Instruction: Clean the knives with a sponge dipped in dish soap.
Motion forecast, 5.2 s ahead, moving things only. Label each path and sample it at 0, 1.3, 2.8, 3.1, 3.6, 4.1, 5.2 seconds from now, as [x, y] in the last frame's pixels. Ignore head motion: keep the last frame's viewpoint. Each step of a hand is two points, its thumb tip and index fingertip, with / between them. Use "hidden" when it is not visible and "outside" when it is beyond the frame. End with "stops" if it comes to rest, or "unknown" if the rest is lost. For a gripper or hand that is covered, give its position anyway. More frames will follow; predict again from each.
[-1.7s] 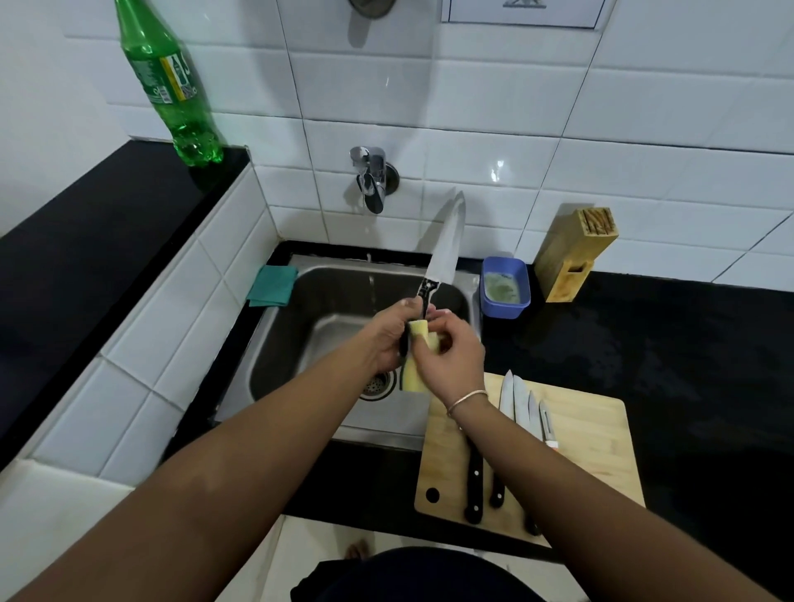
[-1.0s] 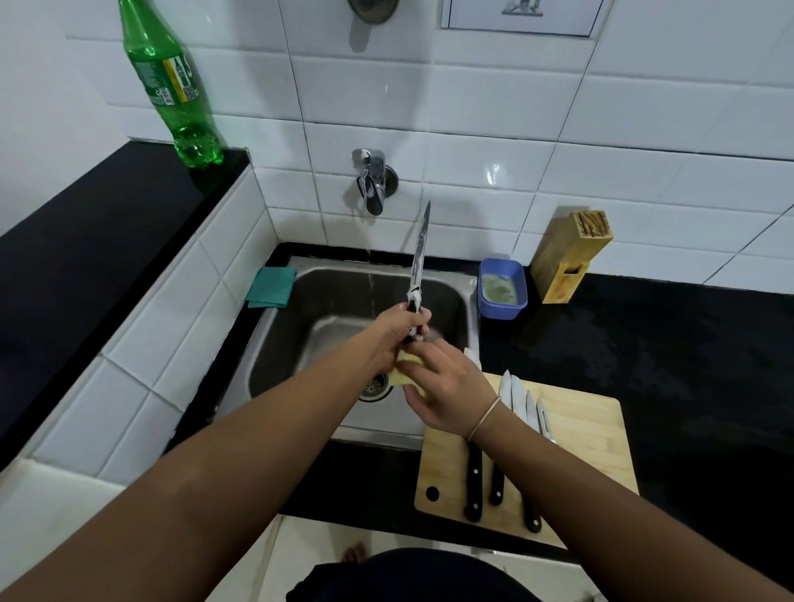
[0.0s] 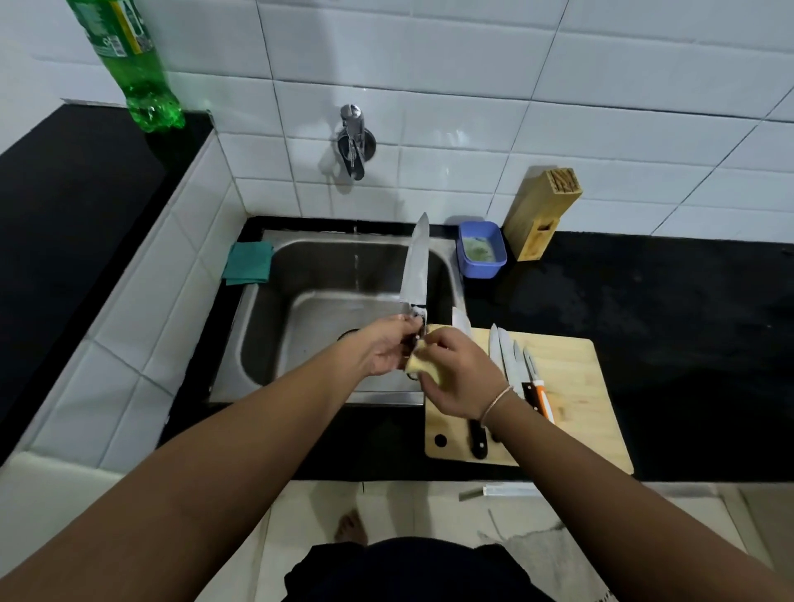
yellow sponge with green scourer: [423, 365] [514, 362] [409, 258] [407, 260] [414, 286] [382, 293] [379, 237]
large pointed black-handled chef's knife: [416, 292] [448, 372] [450, 386] stops
black-handled santoku knife: [470, 376] [470, 376] [354, 213] [356, 207] [378, 320] [378, 307] [356, 270]
left hand: [421, 324]/[424, 327] [487, 422]/[481, 422] [354, 205]/[360, 207] [358, 199]/[365, 205] [368, 325]/[378, 335] [352, 305]/[364, 329] [313, 273]/[327, 301]
right hand: [426, 370]/[424, 352] [508, 348]/[511, 335] [403, 244]/[411, 238] [400, 245]/[409, 239] [409, 269]/[416, 264] [380, 299]/[380, 285] [392, 243]/[389, 229]

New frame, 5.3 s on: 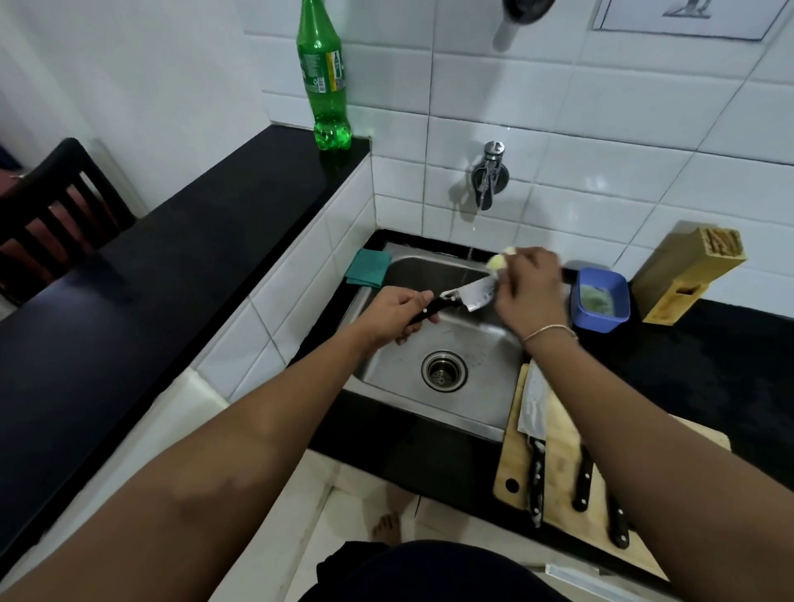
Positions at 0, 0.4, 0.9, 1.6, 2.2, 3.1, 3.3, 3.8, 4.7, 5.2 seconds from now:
yellow sponge with green scourer: [500, 262] [518, 255] [478, 273] [521, 317] [520, 380] [507, 357] [511, 345] [535, 309] [539, 303] [582, 291]
black-handled santoku knife: [469, 295] [475, 293] [477, 296] [546, 283] [556, 281] [574, 288] [574, 288] [570, 296] [522, 313] [523, 310]
left hand: [427, 292]/[435, 320] [427, 290]/[435, 319] [437, 276]/[451, 321] [512, 296]/[525, 318] [533, 306]/[547, 320] [520, 291]/[541, 326] [515, 282]/[538, 325] [506, 279]/[508, 334] [495, 322]/[475, 325] [494, 324]/[470, 320]
right hand: [508, 272]/[509, 259] [527, 271]/[530, 260] [480, 287]/[481, 279] [521, 325]/[528, 313] [514, 360]/[526, 350] [511, 367]/[511, 353] [517, 354]/[517, 338] [538, 321]/[541, 308] [555, 312]/[558, 303] [588, 302]/[592, 298]

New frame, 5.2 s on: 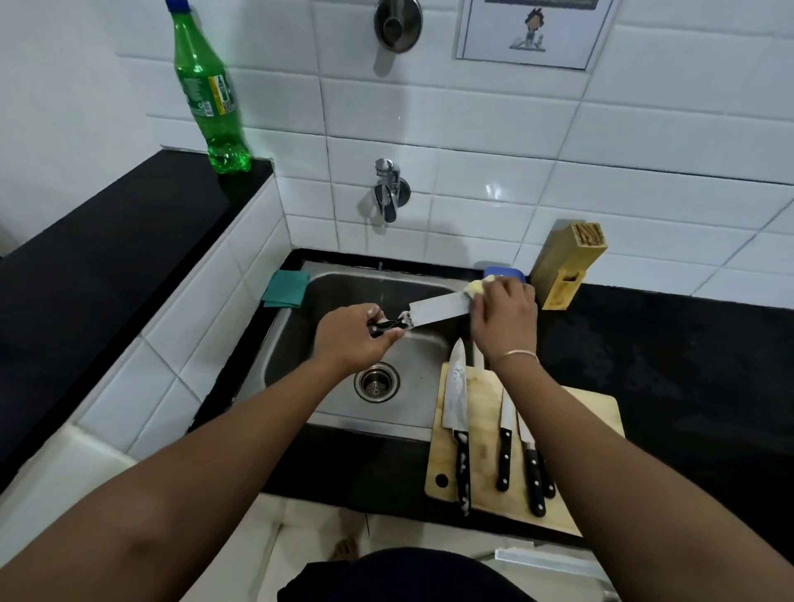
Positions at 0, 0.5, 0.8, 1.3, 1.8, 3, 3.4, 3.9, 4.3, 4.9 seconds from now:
yellow sponge with green scourer: [478, 288] [450, 308] [470, 305] [445, 312] [443, 324] [522, 421] [536, 430] [554, 424] [545, 397] [428, 302]
black-handled santoku knife: [428, 312] [456, 321] [455, 313] [472, 306] [475, 301] [478, 399] [490, 419] [482, 419] stops
slim black-handled utility knife: [506, 427] [506, 427] [506, 427] [506, 427] [506, 427] [506, 427] [506, 427] [511, 425] [508, 418] [385, 312]
left hand: [404, 328]/[381, 328] [427, 335]/[406, 332] [430, 329]/[407, 326] [427, 342]/[416, 336] [428, 345]/[435, 339] [483, 418]/[469, 434] [488, 450]/[478, 447] [515, 465]/[509, 463] [506, 441]/[506, 447] [382, 297]/[387, 305]
right hand: [484, 297]/[488, 293] [455, 319]/[458, 305] [472, 321]/[475, 307] [450, 328]/[451, 312] [444, 339]/[446, 323] [526, 400]/[535, 407] [540, 404]/[548, 408] [561, 400]/[565, 403] [549, 373]/[558, 376] [431, 283]/[443, 283]

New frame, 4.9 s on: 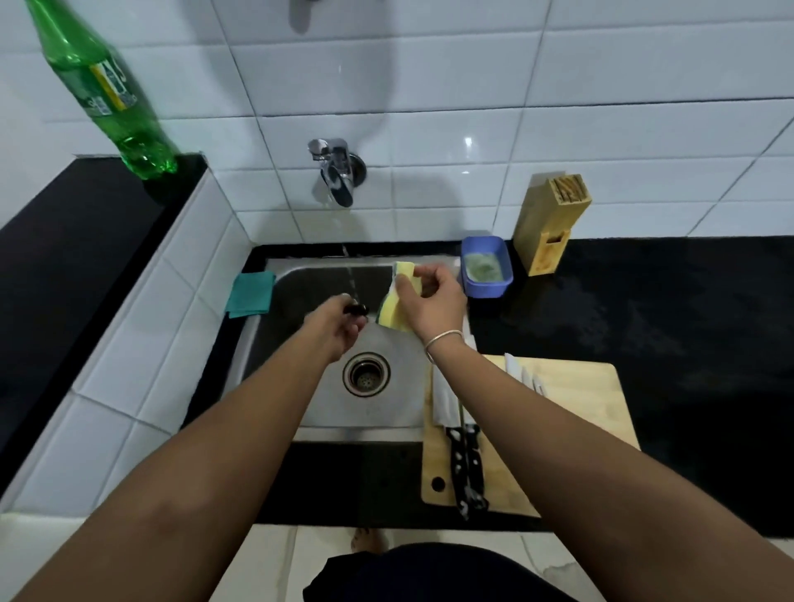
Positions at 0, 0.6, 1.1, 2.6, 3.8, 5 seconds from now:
yellow sponge with green scourer: [398, 298] [385, 279] [415, 306] [366, 314] [433, 280] [354, 318]
slim black-handled utility knife: [357, 309] [339, 232] [365, 313] [377, 312] [389, 311] [380, 304]
left hand: [350, 295]/[357, 303] [336, 224]/[346, 230] [372, 307]/[380, 318] [316, 290]/[355, 351] [349, 311]/[352, 349] [330, 295]/[353, 343]
right hand: [399, 276]/[412, 274] [385, 260]/[397, 259] [416, 285]/[427, 283] [391, 325]/[384, 306] [441, 290]/[441, 276] [373, 325]/[372, 310]

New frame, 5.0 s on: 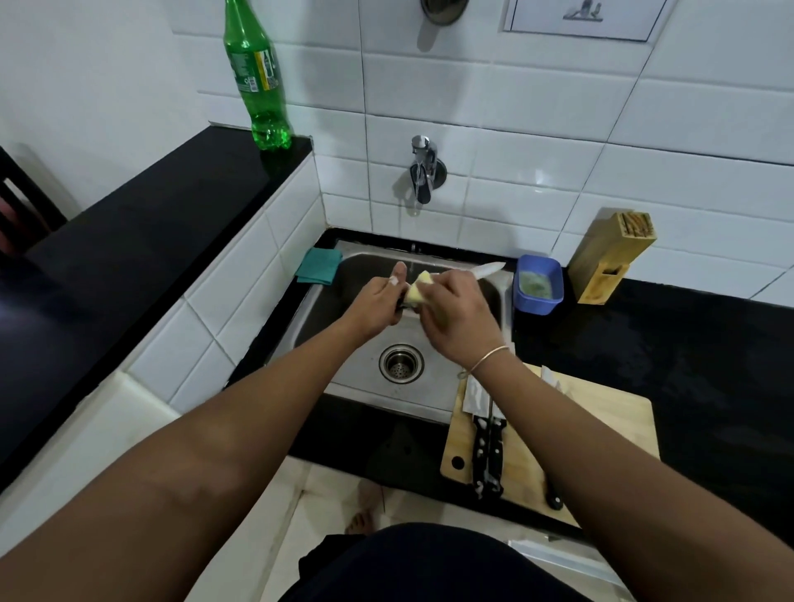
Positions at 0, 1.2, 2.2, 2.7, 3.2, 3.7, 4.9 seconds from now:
yellow sponge with green scourer: [418, 289] [467, 344] [456, 327] [459, 338] [485, 313] [513, 304] [570, 383]
slim black-handled utility knife: [440, 285] [471, 268] [471, 290] [470, 316] [467, 329] [467, 322] [496, 377]
left hand: [402, 266]/[412, 312] [475, 291]/[473, 292] [444, 278]/[483, 305] [447, 329]/[459, 339] [444, 320]/[448, 334] [440, 328]/[446, 338] [501, 399]/[488, 404]
right hand: [434, 299]/[435, 287] [470, 322]/[469, 328] [458, 343]/[459, 326] [465, 352]/[465, 334] [476, 323]/[479, 313] [517, 318]/[519, 303] [571, 387]/[575, 372]

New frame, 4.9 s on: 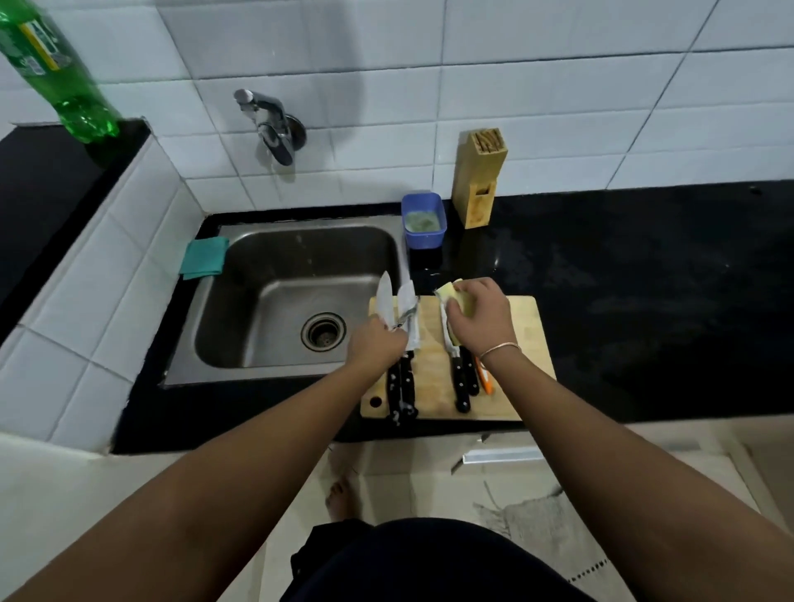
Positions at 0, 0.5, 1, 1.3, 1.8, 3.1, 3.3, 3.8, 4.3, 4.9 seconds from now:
yellow sponge with green scourer: [452, 299] [453, 309] [477, 298] [454, 284] [340, 211] [341, 229] [351, 242] [336, 291] [273, 269] [248, 267]
slim black-handled utility knife: [402, 315] [421, 352] [424, 360] [426, 364] [429, 371] stops
long narrow black-handled knife: [454, 354] [454, 354] [454, 347] [453, 342] [321, 272] [297, 227] [316, 264] [328, 294] [277, 254] [275, 246]
left hand: [398, 332]/[388, 340] [432, 361]/[420, 358] [455, 382]/[449, 384] [451, 369]/[447, 374] [320, 266]/[318, 274] [304, 225]/[319, 239] [317, 266]/[334, 280] [298, 286]/[319, 308] [215, 241]/[267, 287] [215, 229]/[259, 280]
right hand: [452, 302]/[455, 289] [452, 308]/[455, 296] [477, 293]/[478, 282] [451, 276]/[453, 264] [338, 203]/[344, 193] [339, 221]/[345, 213] [350, 236]/[354, 227] [330, 294]/[332, 279] [283, 277]/[280, 258] [267, 278]/[263, 262]

